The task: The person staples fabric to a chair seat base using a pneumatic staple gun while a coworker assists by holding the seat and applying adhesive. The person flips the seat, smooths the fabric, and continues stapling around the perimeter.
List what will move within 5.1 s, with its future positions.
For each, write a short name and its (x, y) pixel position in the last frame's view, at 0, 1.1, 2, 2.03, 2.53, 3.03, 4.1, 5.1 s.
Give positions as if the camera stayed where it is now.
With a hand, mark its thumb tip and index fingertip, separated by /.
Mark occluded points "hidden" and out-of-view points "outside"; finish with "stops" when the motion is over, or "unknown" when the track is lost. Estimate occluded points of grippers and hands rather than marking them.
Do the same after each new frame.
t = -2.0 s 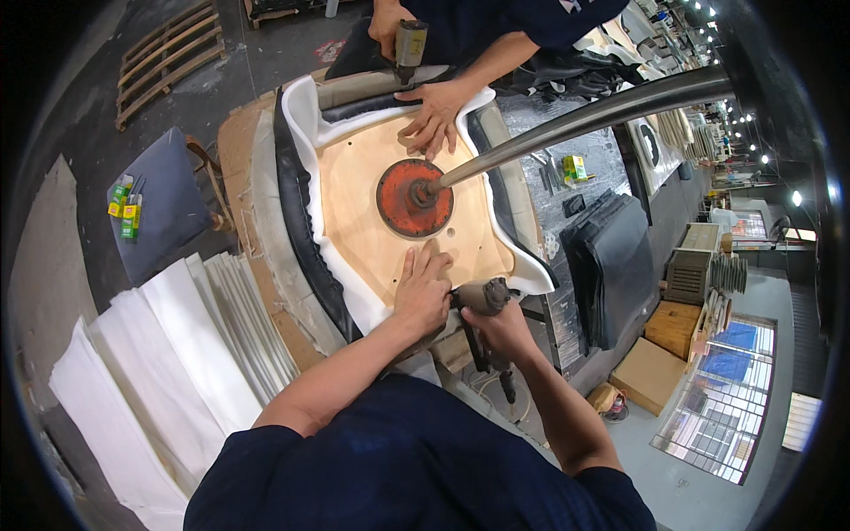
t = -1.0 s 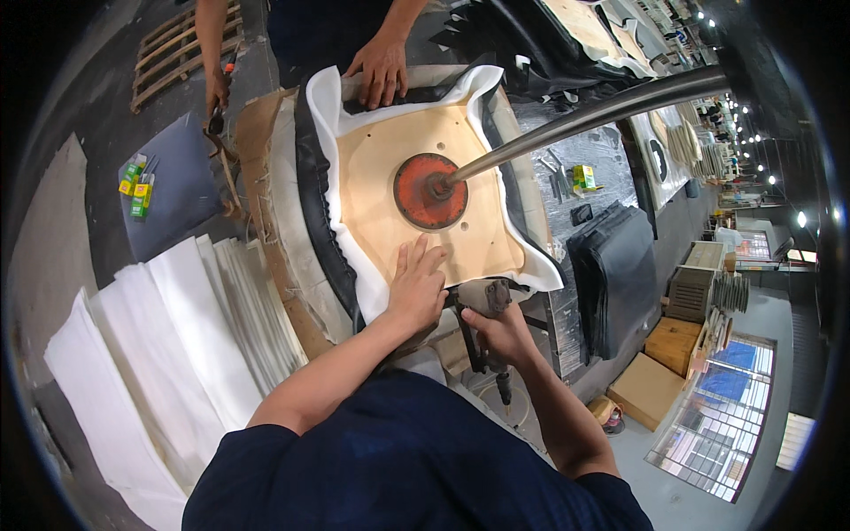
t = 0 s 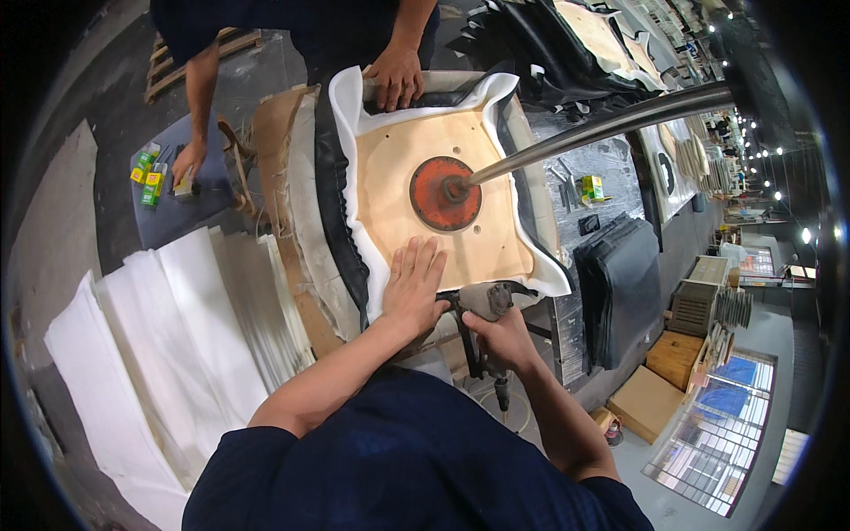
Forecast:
grey pneumatic staple gun: (483, 311) (568, 319) (558, 256) (556, 256) (564, 257) (573, 259) stops
black upholstered seat with plywood base: (438, 210) (409, 212) (372, 235) (372, 233) (386, 225) (403, 201) (399, 206) (408, 206)
left hand: (443, 303)/(443, 251) (455, 340)/(456, 307) (475, 328)/(448, 315) (475, 327)/(448, 314) (464, 332)/(448, 311) (434, 295)/(424, 266) (435, 304)/(428, 281) (442, 317)/(449, 300)
right hand: (465, 316)/(466, 306) (558, 314)/(561, 311) (563, 244)/(559, 245) (563, 245)/(559, 246) (556, 248)/(560, 244) (521, 234)/(538, 207) (519, 232)/(522, 214) (532, 250)/(528, 233)

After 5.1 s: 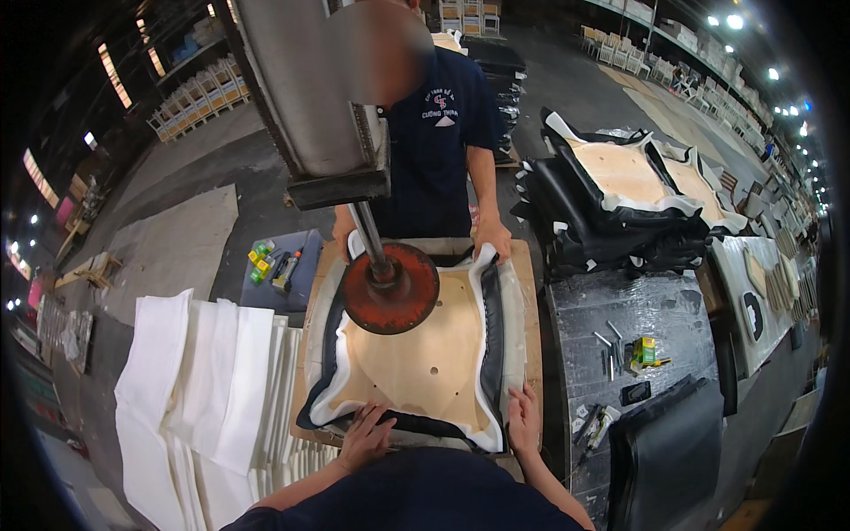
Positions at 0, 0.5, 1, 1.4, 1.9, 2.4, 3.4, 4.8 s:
black upholstered seat with plywood base: (414, 348) (410, 349) (426, 306) (468, 300) (475, 277) (475, 277) (473, 302) (471, 289)
left hand: (387, 431)/(394, 419) (371, 444)/(379, 433) (340, 407)/(346, 396) (348, 387)/(347, 373) (346, 380)/(348, 372) (366, 399)/(363, 391) (391, 317)/(383, 322) (396, 342)/(407, 346)
right hand: (504, 403)/(509, 388) (480, 451)/(498, 418) (530, 405)/(533, 393) (579, 349)/(584, 335) (576, 381)/(571, 372) (488, 405)/(518, 382) (501, 335)/(512, 316) (402, 345)/(390, 336)

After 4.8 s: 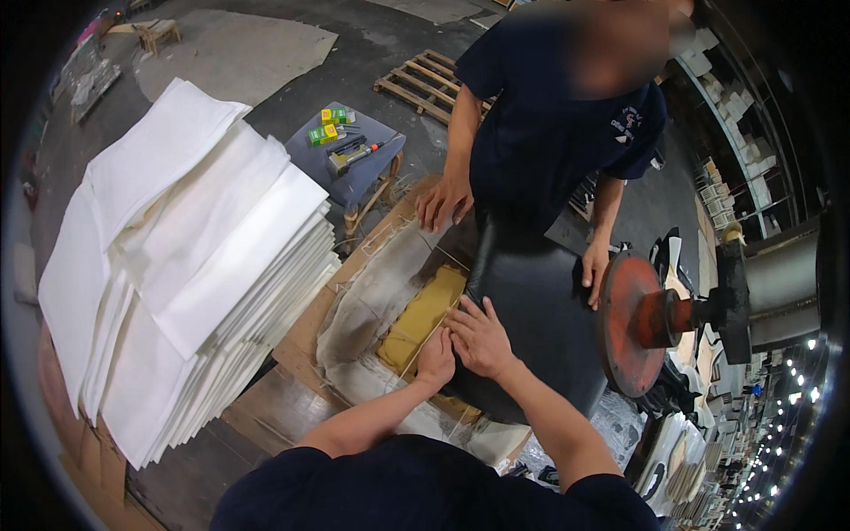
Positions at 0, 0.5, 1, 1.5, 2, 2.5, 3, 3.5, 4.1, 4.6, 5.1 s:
black upholstered seat with plywood base: (534, 323) (531, 331) (470, 338) (381, 342) (371, 346) (368, 346) (368, 350) (371, 340) (368, 337) (367, 346) (369, 349)
left hand: (448, 326)/(451, 333) (463, 324)/(455, 330) (436, 263)/(417, 239) (347, 229)/(335, 233) (298, 226)/(301, 249) (271, 239)/(281, 274) (263, 263)/(279, 287) (300, 232)/(300, 240) (338, 245)/(315, 266) (324, 256)/(314, 274) (318, 251)/(318, 259)
right hand: (455, 335)/(448, 316) (605, 344)/(601, 347) (547, 401)/(528, 396) (450, 454)/(440, 449) (462, 228)/(456, 225) (458, 235)/(460, 251) (464, 245)/(463, 262) (447, 237)/(451, 227) (409, 258)/(405, 241) (437, 244)/(446, 255) (445, 238)/(452, 259)

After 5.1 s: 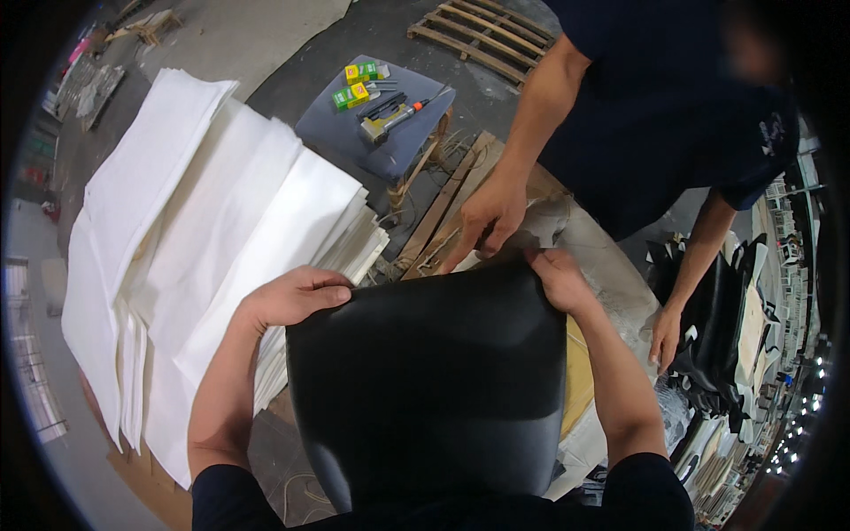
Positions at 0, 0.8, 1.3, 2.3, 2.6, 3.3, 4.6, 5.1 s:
black upholstered seat with plywood base: (428, 388) (429, 401) (444, 390) (438, 390) (440, 388) (446, 371) (450, 390) (448, 386)
left hand: (354, 289)/(356, 292) (424, 287)/(407, 293) (429, 291)/(412, 291) (371, 292)/(382, 306) (404, 280)/(399, 269) (441, 276)/(415, 288) (368, 280)/(373, 300) (345, 282)/(362, 303)
right hand: (528, 250)/(534, 273) (447, 288)/(455, 279) (499, 274)/(514, 286) (540, 273)/(533, 285) (535, 268)/(538, 258) (477, 274)/(490, 278) (568, 271)/(554, 285) (581, 256)/(558, 288)

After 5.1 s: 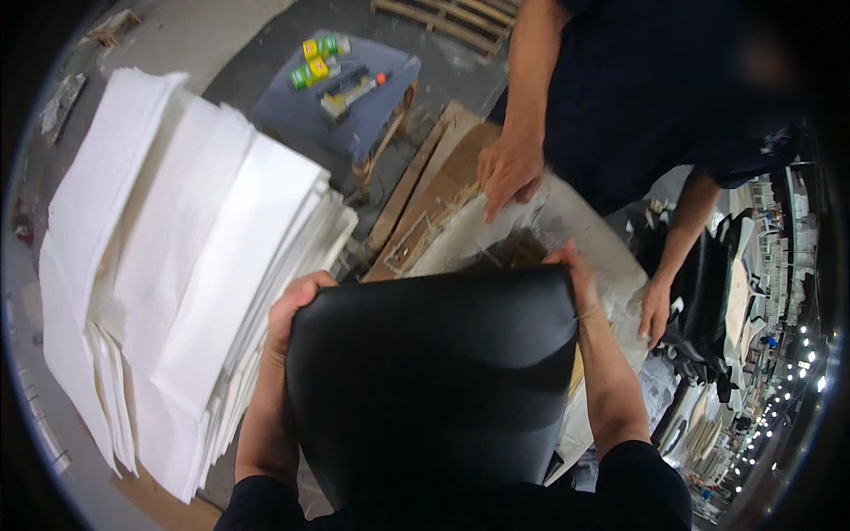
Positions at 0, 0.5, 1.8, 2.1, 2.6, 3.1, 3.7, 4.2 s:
black upholstered seat with plywood base: (432, 378) (433, 370) (427, 381) (425, 332) (440, 333) (474, 269) (456, 272) (456, 272)
left hand: (309, 283)/(331, 302) (371, 249)/(353, 262) (273, 509)/(259, 453) (352, 283)/(328, 265) (302, 355)/(299, 316) (320, 388)/(326, 355) (314, 389)/(316, 363) (277, 500)/(264, 466)
right hand: (563, 231)/(539, 265) (423, 279)/(424, 259) (635, 377)/(597, 352) (588, 303)/(559, 294) (578, 291)/(562, 283) (595, 401)/(618, 387) (544, 460)/(564, 446) (549, 442)/(578, 438)

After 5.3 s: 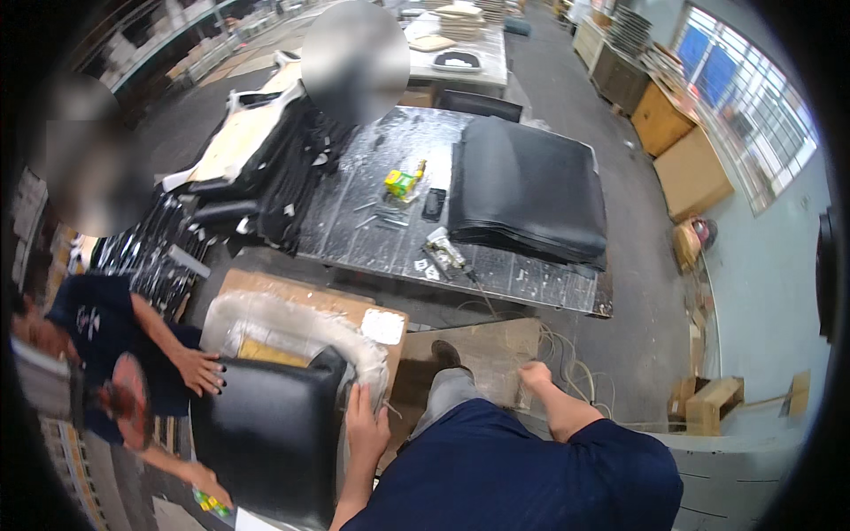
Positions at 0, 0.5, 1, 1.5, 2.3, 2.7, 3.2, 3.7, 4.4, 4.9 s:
black vinyl cover sheet: (531, 186) (531, 186) (524, 180) (510, 182) (499, 179) (506, 179) (500, 175) (503, 130) (308, 373) (323, 396)
padded seat mold with yellow center: (286, 365) (286, 365) (286, 365) (286, 365) (274, 370) (273, 403) (260, 383) (269, 408) (255, 413) (261, 408)
left hand: (380, 406)/(362, 381) (372, 382)/(341, 359) (378, 384)/(345, 365) (390, 374)/(358, 361) (391, 372)/(366, 355) (371, 362)/(347, 346) (368, 362)/(345, 338) (380, 396)/(349, 390) (389, 403)/(341, 433) (367, 433)/(331, 450)
right hand: (513, 366)/(516, 364) (517, 254)/(518, 252) (511, 243)/(517, 245) (509, 226)/(509, 233) (515, 237)/(519, 237) (528, 242)/(529, 239) (606, 130)/(608, 132) (459, 56)/(456, 55) (282, 418)/(284, 418) (302, 328)/(307, 302)

